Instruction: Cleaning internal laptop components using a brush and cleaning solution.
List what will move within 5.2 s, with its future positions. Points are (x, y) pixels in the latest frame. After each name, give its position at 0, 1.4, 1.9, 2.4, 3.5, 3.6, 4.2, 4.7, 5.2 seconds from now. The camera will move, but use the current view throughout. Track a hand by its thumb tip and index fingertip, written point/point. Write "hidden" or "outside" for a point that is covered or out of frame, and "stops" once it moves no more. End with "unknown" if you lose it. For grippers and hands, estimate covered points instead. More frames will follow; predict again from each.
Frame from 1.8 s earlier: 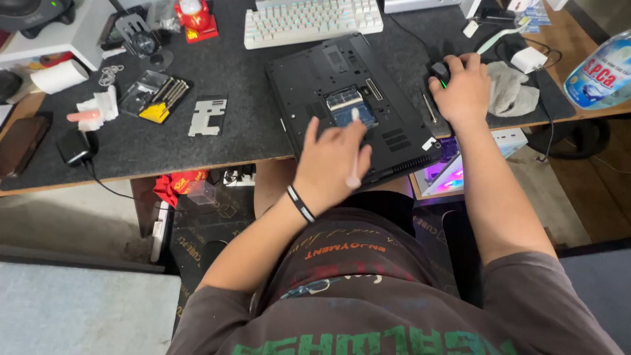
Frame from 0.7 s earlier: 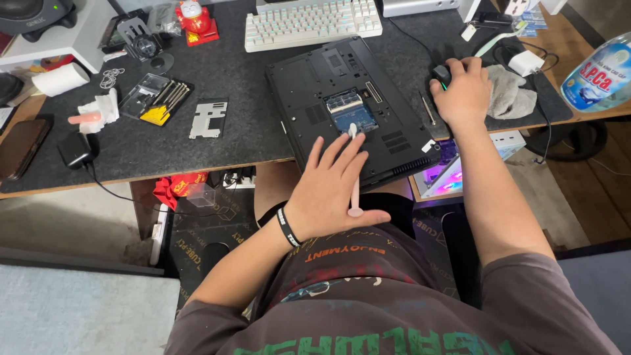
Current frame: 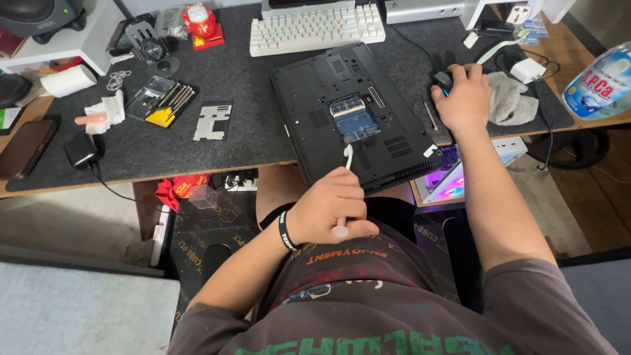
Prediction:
white and pink toothbrush: (345, 189) (299, 160) (291, 156) stops
blue cleaner spray bottle: (600, 85) (600, 85) (590, 99) (579, 113) (553, 119) (555, 117) (576, 96) (591, 80) (591, 80)
left hand: (377, 224)/(349, 219) (344, 195)/(345, 163) (336, 188)/(334, 165) (337, 190)/(332, 169) (340, 186)/(336, 167) (339, 185)/(334, 166) (339, 184)/(335, 164) (336, 186)/(331, 167) (336, 188)/(331, 170)

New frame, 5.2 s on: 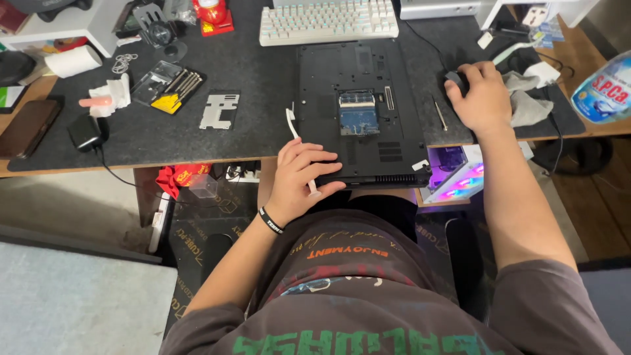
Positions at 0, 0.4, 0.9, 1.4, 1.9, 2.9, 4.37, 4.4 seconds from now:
white and pink toothbrush: (302, 153) (317, 168) (362, 160) (354, 148) (355, 148) (403, 105) (392, 144) (392, 141)
left hand: (342, 186)/(338, 168) (359, 204)/(354, 183) (383, 185)/(378, 168) (380, 172)/(365, 160) (379, 170)/(364, 149) (345, 193)/(332, 130) (366, 203)/(359, 165) (372, 205)/(363, 165)
right hand: (450, 85)/(461, 71) (446, 87)/(463, 65) (444, 90)/(459, 70) (443, 91)/(458, 73) (445, 90)/(459, 70) (417, 115)/(414, 101) (399, 145)/(395, 143) (398, 144)/(394, 143)

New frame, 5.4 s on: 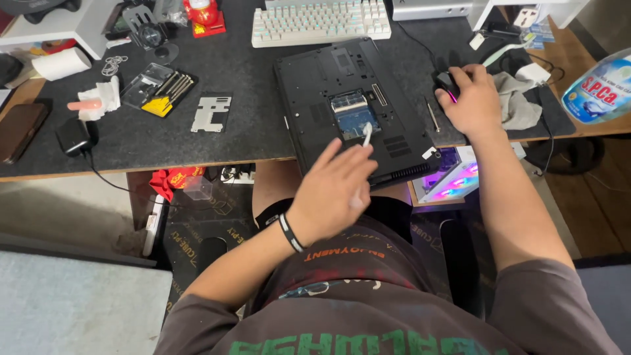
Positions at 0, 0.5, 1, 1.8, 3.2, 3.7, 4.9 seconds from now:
white and pink toothbrush: (362, 164) (355, 168) (339, 155) (347, 160) (361, 166) (354, 157) (354, 160)
left hand: (364, 187)/(373, 163) (358, 192)/(368, 168) (343, 175)/(350, 155) (359, 183)/(356, 165) (382, 190)/(374, 165) (370, 176)/(365, 159) (359, 175)/(363, 164)

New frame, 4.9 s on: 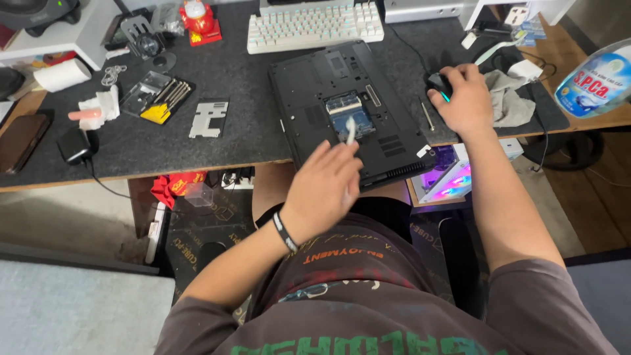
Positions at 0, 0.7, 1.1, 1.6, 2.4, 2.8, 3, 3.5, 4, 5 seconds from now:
white and pink toothbrush: (349, 160) (352, 167) (346, 161) (353, 169) (348, 161) (359, 180) (348, 165) (346, 159) (349, 170) (349, 189)
left hand: (354, 175)/(358, 164) (356, 186)/(361, 173) (351, 179)/(354, 166) (360, 190)/(365, 173) (374, 193)/(357, 164) (384, 219)/(372, 179) (375, 187)/(361, 166) (369, 168)/(361, 170) (376, 192)/(366, 188) (370, 207)/(365, 198)

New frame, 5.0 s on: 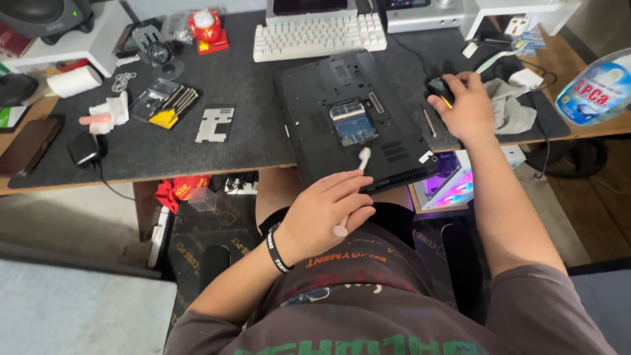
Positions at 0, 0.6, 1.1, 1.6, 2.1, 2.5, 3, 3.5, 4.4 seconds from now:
white and pink toothbrush: (353, 191) (344, 171) (341, 169) (336, 157) (342, 164) (343, 165) (343, 164) (342, 166) (343, 170)
left hand: (374, 209)/(368, 201) (369, 198)/(355, 173) (367, 188)/(354, 172) (357, 171)/(346, 161) (363, 182)/(354, 166) (365, 182)/(356, 170) (364, 180)/(355, 167) (367, 178)/(356, 170) (367, 189)/(354, 181)

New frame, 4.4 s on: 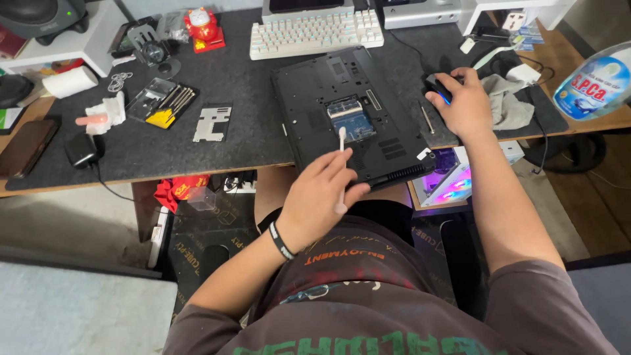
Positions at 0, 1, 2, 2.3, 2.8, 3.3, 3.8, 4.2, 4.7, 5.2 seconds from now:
white and pink toothbrush: (341, 170) (336, 159) (326, 157) (354, 168) (337, 154) (337, 160) (336, 156) (335, 162) stops
left hand: (365, 189)/(352, 180) (356, 174)/(349, 160) (338, 166)/(337, 155) (377, 187)/(369, 167) (357, 165)/(348, 149) (358, 176)/(350, 158) (354, 171)/(348, 155) (359, 176)/(348, 156) (355, 182)/(344, 156) (360, 186)/(345, 159)

